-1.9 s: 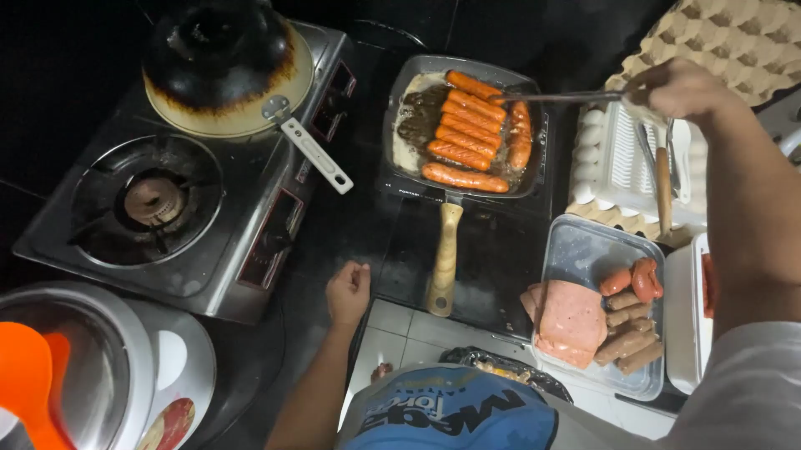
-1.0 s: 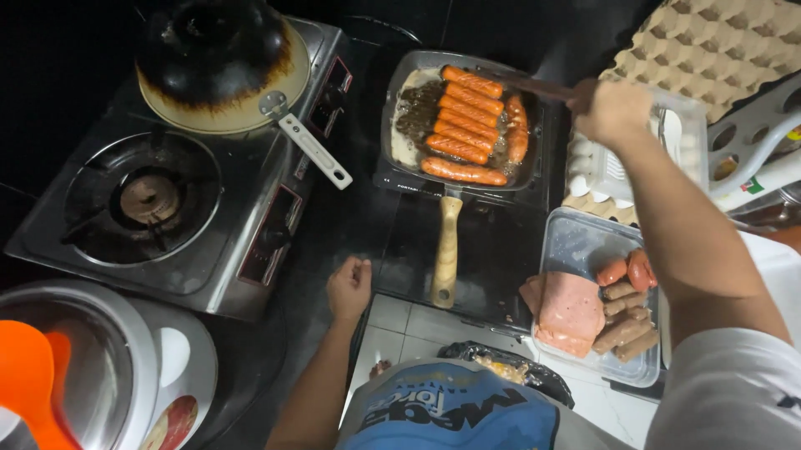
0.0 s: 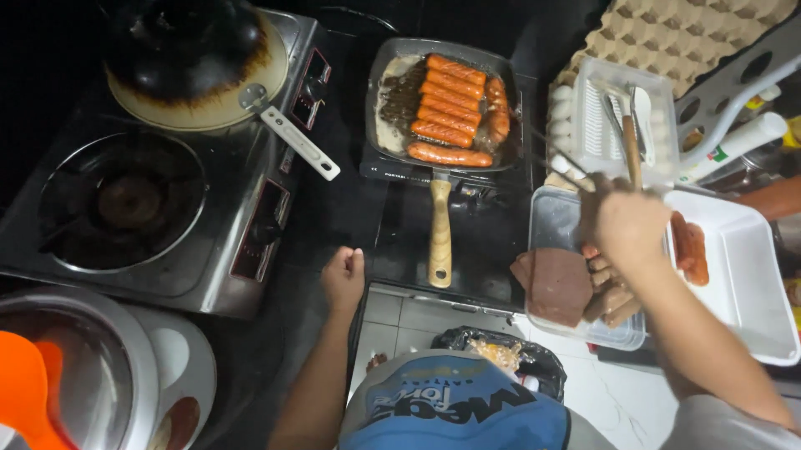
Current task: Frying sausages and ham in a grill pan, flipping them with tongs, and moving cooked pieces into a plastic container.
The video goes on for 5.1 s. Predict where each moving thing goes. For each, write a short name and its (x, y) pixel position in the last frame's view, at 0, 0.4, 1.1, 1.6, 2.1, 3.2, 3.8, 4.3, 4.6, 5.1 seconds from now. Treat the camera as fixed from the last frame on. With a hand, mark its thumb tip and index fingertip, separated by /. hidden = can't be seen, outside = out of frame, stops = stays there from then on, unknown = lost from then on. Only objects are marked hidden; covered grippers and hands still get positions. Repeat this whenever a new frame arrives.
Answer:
metal tongs: (559, 162) (524, 163) (531, 158) (521, 165) (510, 177) (529, 149) (545, 151) (536, 133) (524, 133) (516, 143)
long scored sausage: (449, 155) (449, 155) (449, 155) (449, 155) (449, 155) (449, 155) (447, 154) (439, 146) (433, 150) (434, 142)
right hand: (594, 234)/(602, 189) (550, 211)/(557, 193) (555, 196)/(562, 192) (543, 206)/(539, 220) (524, 207)/(506, 208) (593, 157)/(584, 151) (621, 180)/(605, 138) (595, 132)/(580, 118) (583, 129)/(561, 124) (600, 155)/(580, 147)

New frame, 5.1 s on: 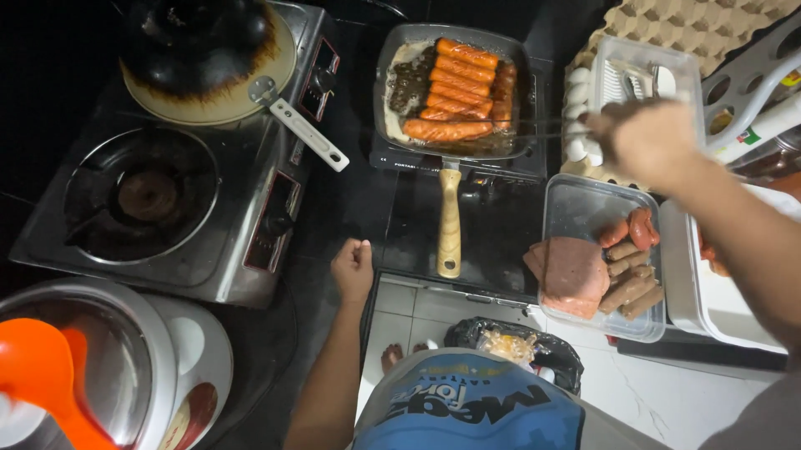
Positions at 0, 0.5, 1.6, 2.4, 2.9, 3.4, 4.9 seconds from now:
metal tongs: (532, 129) (520, 161) (556, 134) (538, 131) (533, 163) (575, 142) (555, 150)
right hand: (622, 140)/(600, 132) (587, 191)/(573, 179) (617, 142)/(609, 133) (586, 140)/(584, 125) (584, 196)/(577, 178) (632, 158)/(627, 144) (599, 164)/(604, 154)

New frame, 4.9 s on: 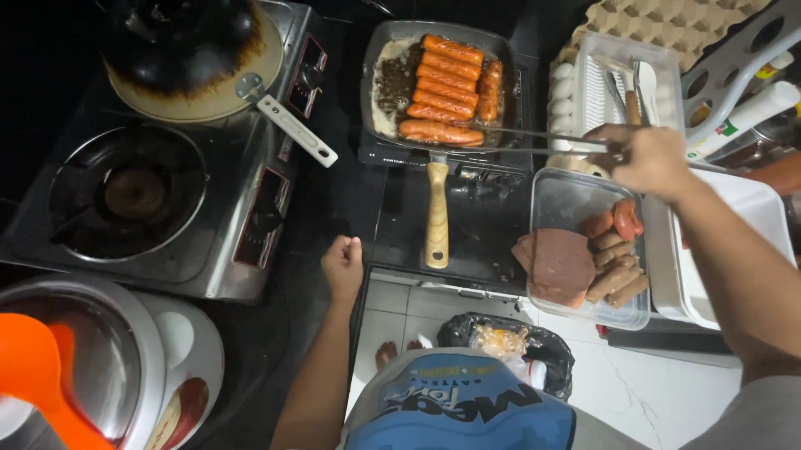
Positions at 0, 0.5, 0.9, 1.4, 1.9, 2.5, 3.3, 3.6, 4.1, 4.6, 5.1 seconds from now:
metal tongs: (541, 141) (547, 113) (542, 112) (549, 118) (529, 108) (521, 94) (530, 119) (533, 116) (532, 115) (550, 124) (561, 120)
right hand: (583, 154)/(588, 145) (619, 137)/(606, 109) (603, 130)/(614, 121) (613, 129)/(597, 127) (588, 131)/(627, 145) (578, 99)/(568, 89) (594, 126)/(580, 111) (602, 121)/(584, 110) (594, 110)/(590, 117) (601, 123)/(592, 140) (661, 127)/(627, 118)

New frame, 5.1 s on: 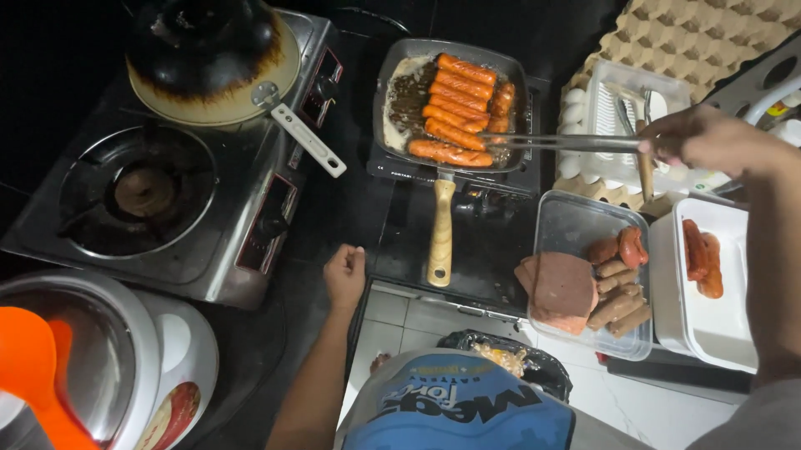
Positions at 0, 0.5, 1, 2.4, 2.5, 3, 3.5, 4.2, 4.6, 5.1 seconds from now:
metal tongs: (569, 143) (527, 149) (528, 142) (537, 117) (536, 115) (545, 118) (556, 123) (514, 130) (543, 134) (525, 96)
short orange sausage: (458, 108) (458, 108) (458, 108) (455, 110) (455, 111) (469, 98) (483, 82) (446, 94) (450, 97) (445, 106)
right hand: (669, 155)/(635, 144) (571, 172)/(571, 148) (575, 160)/(581, 149) (602, 138)/(590, 120) (582, 126)/(582, 111) (602, 134)/(594, 134) (604, 147)/(603, 147) (566, 151)/(568, 166) (583, 144)/(572, 137) (580, 93)/(568, 90)

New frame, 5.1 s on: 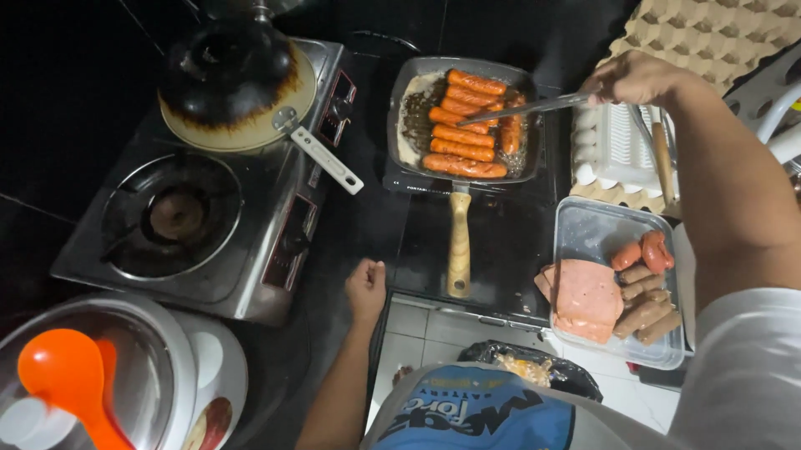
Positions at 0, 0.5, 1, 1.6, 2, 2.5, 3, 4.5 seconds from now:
metal tongs: (538, 106) (576, 105) (566, 102) (572, 105) (567, 105) (564, 125) (549, 127) (538, 115)
right hand: (594, 100)/(582, 97) (624, 115)/(620, 104) (623, 112)/(616, 102) (617, 108)/(619, 112) (632, 127)/(627, 109) (628, 137)/(607, 129) (604, 136)/(588, 134) (577, 118)/(574, 112)

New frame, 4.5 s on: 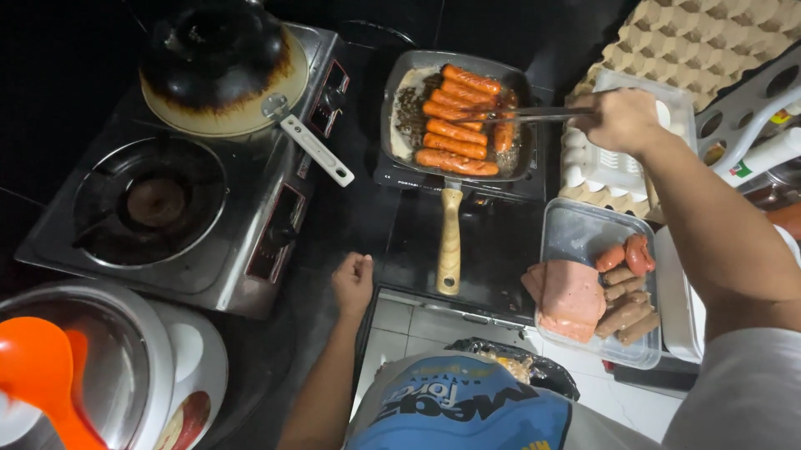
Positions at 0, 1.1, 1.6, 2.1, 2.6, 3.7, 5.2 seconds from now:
metal tongs: (532, 114) (554, 154) (539, 177) (685, 196) (756, 302) (545, 157) (543, 158)
short orange sausage: (453, 115) (482, 99) (466, 112) (673, 101) (708, 253) (700, 253) (700, 253)
right hand: (570, 119)/(568, 113) (600, 195)/(596, 173) (569, 242)/(574, 216) (705, 268)/(715, 261) (778, 343)/(779, 344) (561, 193)/(583, 195) (569, 180)/(573, 184)

